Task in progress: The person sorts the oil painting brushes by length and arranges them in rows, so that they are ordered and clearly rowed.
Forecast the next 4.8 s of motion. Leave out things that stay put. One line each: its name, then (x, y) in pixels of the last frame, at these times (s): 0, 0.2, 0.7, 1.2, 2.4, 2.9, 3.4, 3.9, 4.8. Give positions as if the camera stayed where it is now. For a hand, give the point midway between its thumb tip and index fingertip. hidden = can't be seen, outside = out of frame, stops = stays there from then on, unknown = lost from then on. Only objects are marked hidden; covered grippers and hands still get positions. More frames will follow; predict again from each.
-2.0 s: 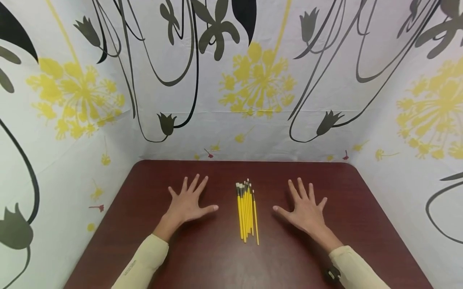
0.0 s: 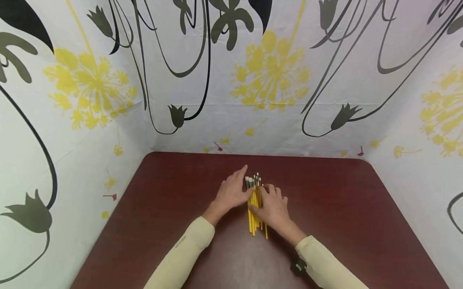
yellow paintbrush with wide flat tip: (249, 204) (249, 204) (249, 204) (249, 203) (243, 206) (242, 204) (238, 196) (236, 185) (233, 173)
yellow paintbrush with wide flat tip: (252, 206) (252, 206) (252, 206) (252, 206) (250, 207) (250, 207) (248, 199) (246, 187) (240, 175)
left hand: (254, 177) (251, 180) (249, 193) (246, 196) (247, 199) (246, 198) (241, 193) (240, 184) (237, 170)
right hand: (258, 196) (257, 198) (256, 203) (256, 204) (255, 208) (254, 208) (253, 202) (251, 191) (245, 177)

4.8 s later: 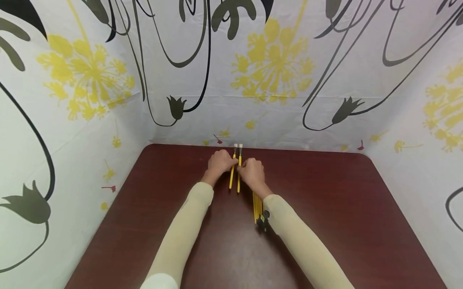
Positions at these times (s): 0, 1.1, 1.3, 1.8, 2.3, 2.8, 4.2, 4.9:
left hand: (237, 164) (235, 163) (236, 162) (235, 163) (234, 163) (234, 163) (256, 183) (255, 196)
right hand: (245, 171) (243, 167) (243, 167) (243, 169) (243, 169) (245, 168) (268, 191) (270, 197)

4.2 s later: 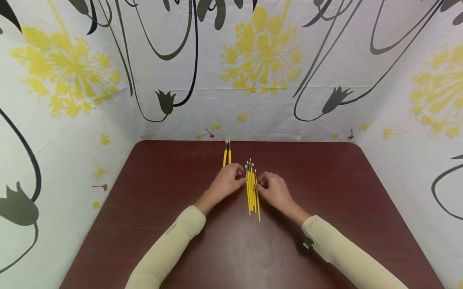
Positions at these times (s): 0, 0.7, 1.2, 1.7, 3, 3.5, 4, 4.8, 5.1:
long thin yellow paintbrush: (247, 189) (247, 189) (246, 189) (246, 189) (246, 192) (245, 191) (239, 192) (219, 208) (218, 213)
long thin yellow paintbrush: (258, 195) (258, 195) (257, 195) (258, 196) (260, 199) (261, 196) (251, 195) (233, 211) (230, 214)
left hand: (249, 176) (249, 189) (245, 189) (248, 190) (251, 195) (250, 192) (242, 194) (220, 208) (218, 213)
right hand: (261, 184) (263, 190) (263, 191) (264, 193) (266, 198) (267, 194) (259, 193) (239, 210) (237, 212)

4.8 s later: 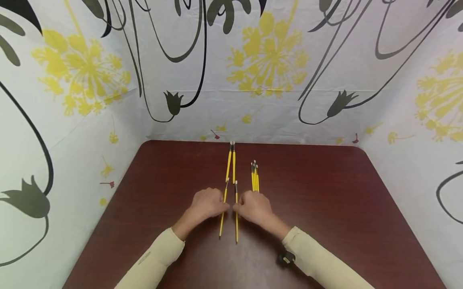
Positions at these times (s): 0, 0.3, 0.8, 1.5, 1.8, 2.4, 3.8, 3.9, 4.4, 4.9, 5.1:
left hand: (224, 208) (222, 212) (223, 212) (223, 213) (223, 212) (233, 195) (254, 180) stops
right hand: (243, 210) (241, 212) (240, 210) (240, 210) (238, 210) (248, 196) (263, 185) (263, 185) (263, 186) stops

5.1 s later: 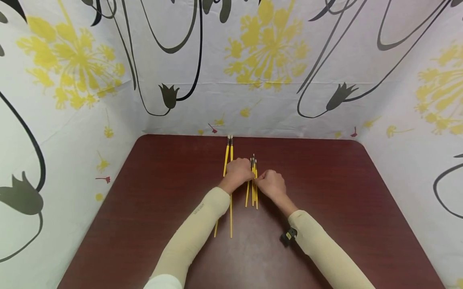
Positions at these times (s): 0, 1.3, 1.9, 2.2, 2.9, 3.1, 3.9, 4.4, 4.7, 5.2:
yellow paintbrush with small white tip: (249, 182) (248, 183) (248, 184) (238, 189) (224, 206) stops
yellow paintbrush with small flat tip: (256, 185) (259, 185) (256, 189) (251, 194) (240, 206) (238, 208) stops
left hand: (253, 176) (256, 177) (250, 178) (242, 184) (227, 198) (226, 200) (230, 200) (230, 200) (227, 200) (227, 198)
right hand: (263, 184) (263, 186) (262, 188) (258, 192) (246, 205) (245, 208) (242, 208) (242, 208) (242, 208) (244, 203)

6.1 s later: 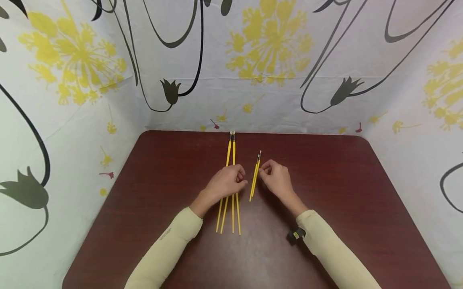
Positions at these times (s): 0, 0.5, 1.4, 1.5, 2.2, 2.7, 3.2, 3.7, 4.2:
fine-tipped yellow paintbrush: (254, 178) (254, 178) (254, 178) (254, 178) (253, 178) (254, 179) (252, 179) (251, 181) (239, 185)
fine-tipped yellow paintbrush: (257, 173) (257, 173) (257, 174) (256, 174) (257, 175) (258, 176) (260, 177) (258, 179) (255, 190)
left hand: (250, 179) (255, 181) (259, 176) (258, 176) (255, 176) (256, 174) (256, 175) (255, 178) (241, 183)
right hand: (265, 170) (266, 165) (263, 169) (263, 170) (263, 171) (267, 173) (264, 174) (264, 175) (260, 185)

